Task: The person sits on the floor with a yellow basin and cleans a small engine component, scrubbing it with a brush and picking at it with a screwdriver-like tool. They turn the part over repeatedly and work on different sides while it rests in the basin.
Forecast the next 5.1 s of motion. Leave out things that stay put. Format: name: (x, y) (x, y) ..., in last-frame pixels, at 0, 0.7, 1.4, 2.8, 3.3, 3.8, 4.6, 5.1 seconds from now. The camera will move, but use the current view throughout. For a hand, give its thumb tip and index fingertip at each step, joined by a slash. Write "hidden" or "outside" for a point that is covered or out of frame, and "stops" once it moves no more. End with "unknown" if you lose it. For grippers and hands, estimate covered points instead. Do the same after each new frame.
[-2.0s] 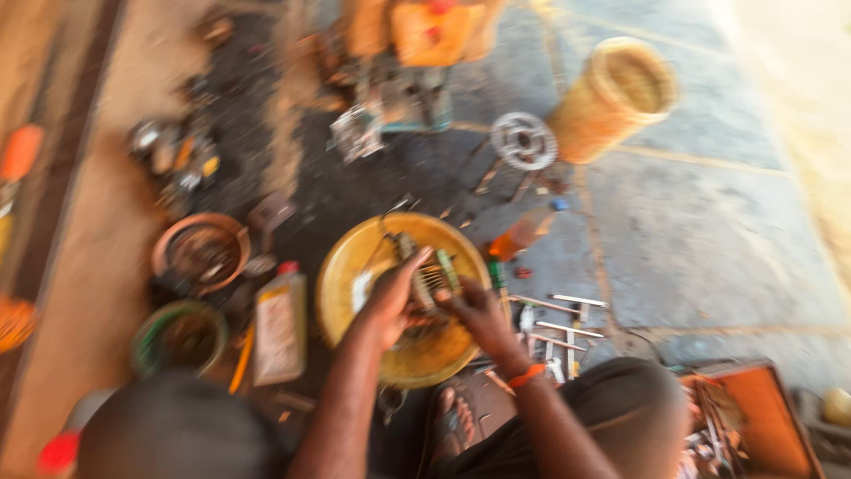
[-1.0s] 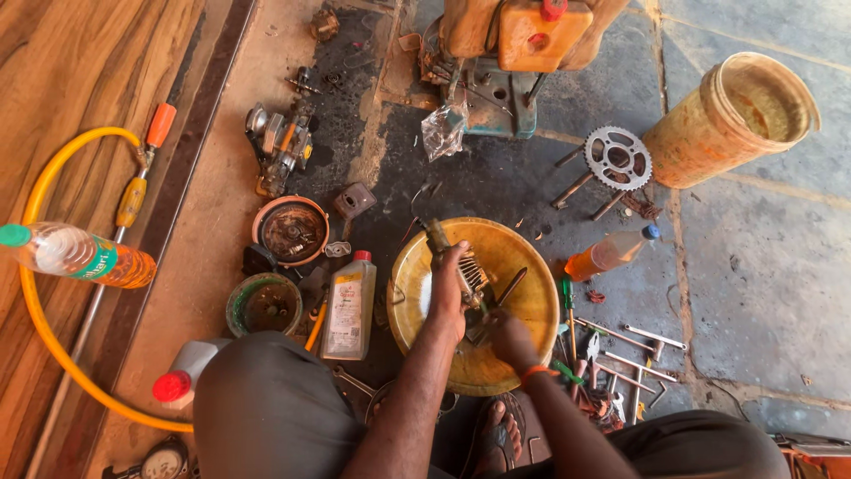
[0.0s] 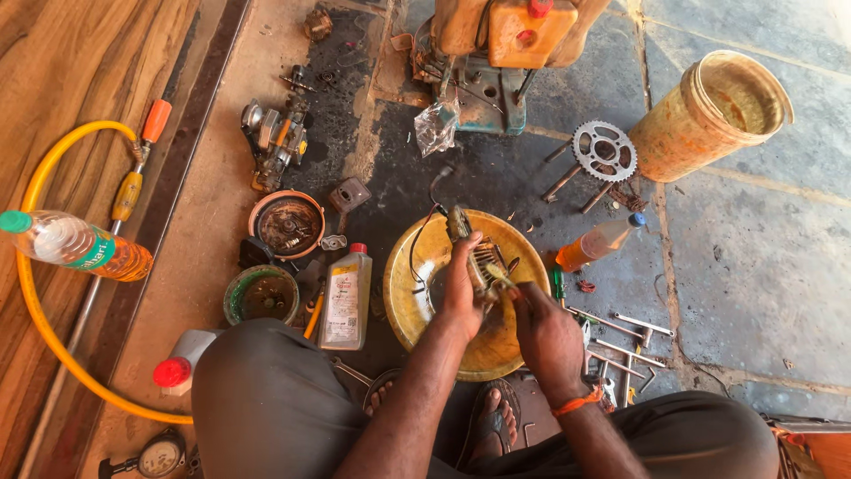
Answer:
finned metal engine part with wire: (480, 259) (475, 262) (473, 257) (507, 277) (507, 283) (503, 286) (449, 251) (456, 250)
green toothbrush: (507, 282) (504, 282) (529, 267) (541, 294) (532, 316) (523, 316) (470, 292) (502, 275)
left hand: (470, 236)/(482, 242) (473, 238)/(483, 243) (479, 237)/(475, 236) (532, 272)/(523, 246) (535, 284)/(527, 258) (531, 288)/(526, 258) (455, 230)/(452, 228) (426, 217)/(453, 224)
right hand: (511, 302)/(510, 301) (512, 298)/(515, 298) (528, 288)/(524, 289) (554, 311)/(551, 291) (541, 313)/(524, 340) (532, 316)/(519, 339) (463, 293)/(479, 290) (502, 281)/(491, 289)

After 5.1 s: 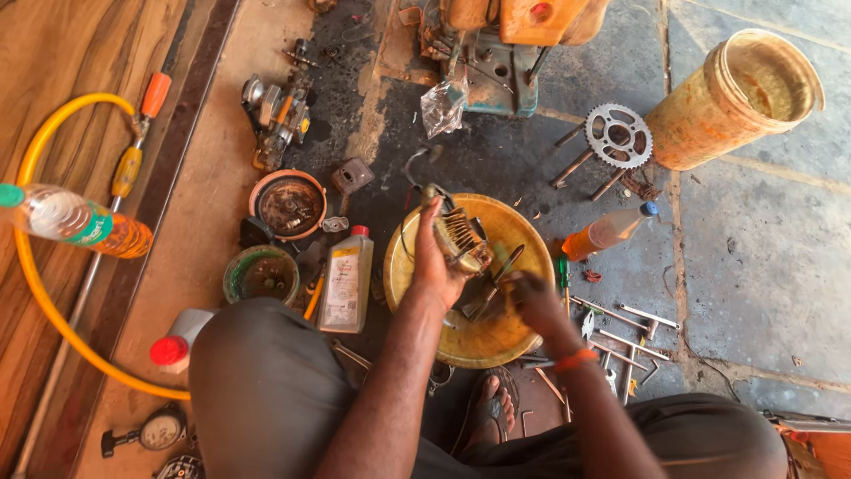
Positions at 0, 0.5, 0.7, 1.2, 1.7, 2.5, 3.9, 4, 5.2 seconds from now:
finned metal engine part with wire: (459, 236) (481, 266) (471, 257) (469, 259) (468, 258) (468, 255) (468, 229) (470, 230) (490, 260)
green toothbrush: (505, 262) (492, 282) (518, 279) (493, 285) (507, 283) (483, 291) (493, 284) (511, 266) (495, 295)
left hand: (429, 201)/(457, 209) (442, 243)/(472, 240) (437, 244)/(464, 236) (432, 249)/(464, 237) (435, 245)/(461, 237) (436, 240)/(462, 237) (451, 208)/(472, 211) (456, 210)/(474, 213) (489, 231)/(504, 247)
right hand: (505, 268)/(494, 275) (507, 311)/(507, 306) (518, 313)/(514, 311) (503, 309)/(504, 311) (508, 308)/(507, 305) (499, 314)/(499, 310) (488, 289)/(475, 287) (510, 279)/(497, 285) (507, 311)/(511, 315)

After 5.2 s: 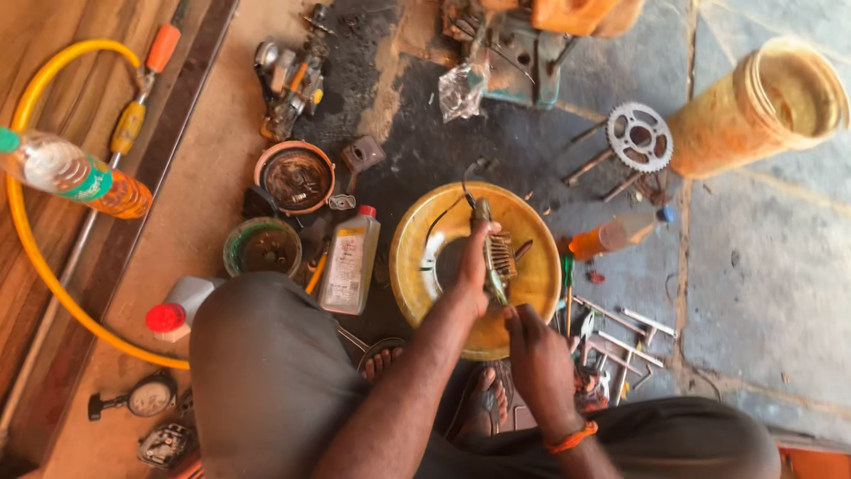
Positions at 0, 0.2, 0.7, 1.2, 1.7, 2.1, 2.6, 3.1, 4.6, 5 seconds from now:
finned metal engine part with wire: (495, 253) (494, 254) (489, 250) (496, 247) (493, 246) (484, 236) (488, 234) (505, 255) (515, 263) (500, 244)
green toothbrush: (499, 289) (497, 287) (500, 287) (507, 277) (512, 281) (553, 266) (539, 275) (525, 284) (526, 288) (528, 292)
left hand: (497, 223)/(511, 240) (497, 223)/(507, 239) (493, 217)/(502, 226) (469, 209)/(497, 222) (457, 224)/(485, 220) (462, 208)/(482, 217) (469, 204)/(497, 219) (483, 211)/(512, 233) (500, 220)/(526, 245) (484, 214)/(510, 227)
right hand: (509, 305)/(512, 310) (512, 311)/(515, 311) (515, 311)/(516, 307) (516, 295)/(516, 302) (518, 300)/(517, 304) (547, 285)/(540, 295) (468, 299)/(460, 286) (540, 305)/(533, 319) (538, 303)/(544, 312) (536, 302)/(541, 311)

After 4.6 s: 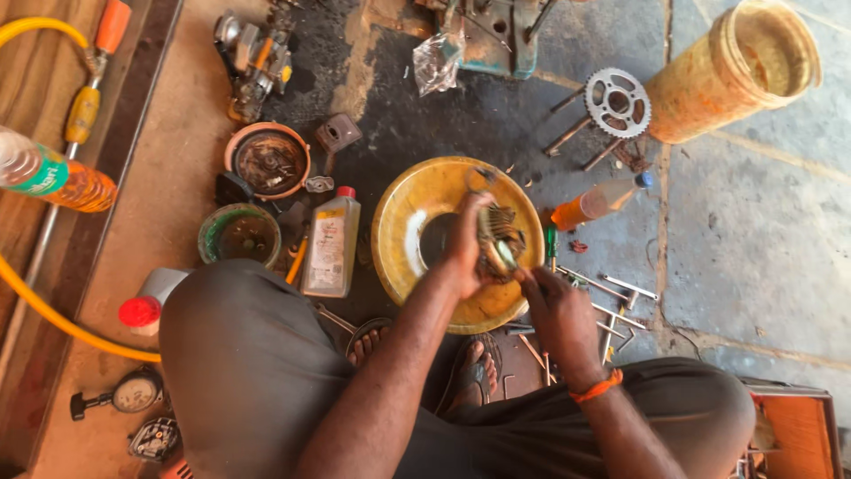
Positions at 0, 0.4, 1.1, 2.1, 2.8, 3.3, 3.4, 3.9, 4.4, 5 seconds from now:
finned metal engine part with wire: (499, 237) (483, 219) (506, 241) (488, 219) (489, 228) (500, 215) (495, 209) (504, 214) (506, 217) (460, 199)
green toothbrush: (511, 261) (513, 265) (534, 236) (511, 260) (501, 278) (512, 253) (514, 260) (511, 251) (516, 261) (508, 258)
left hand: (482, 194)/(509, 218) (466, 189)/(492, 201) (476, 196)/(505, 210) (468, 186)/(499, 198) (471, 187)/(503, 205) (475, 187)/(506, 197) (474, 188)/(504, 196) (472, 187)/(504, 195) (480, 189)/(516, 197) (433, 173)/(477, 180)
right hand: (523, 275)/(529, 284) (521, 274)/(526, 283) (538, 258)/(547, 275) (523, 275)/(527, 282) (511, 285)/(525, 293) (526, 272)/(531, 284) (526, 274)/(529, 286) (522, 272)/(527, 278) (523, 278)/(529, 286) (523, 272)/(526, 280)

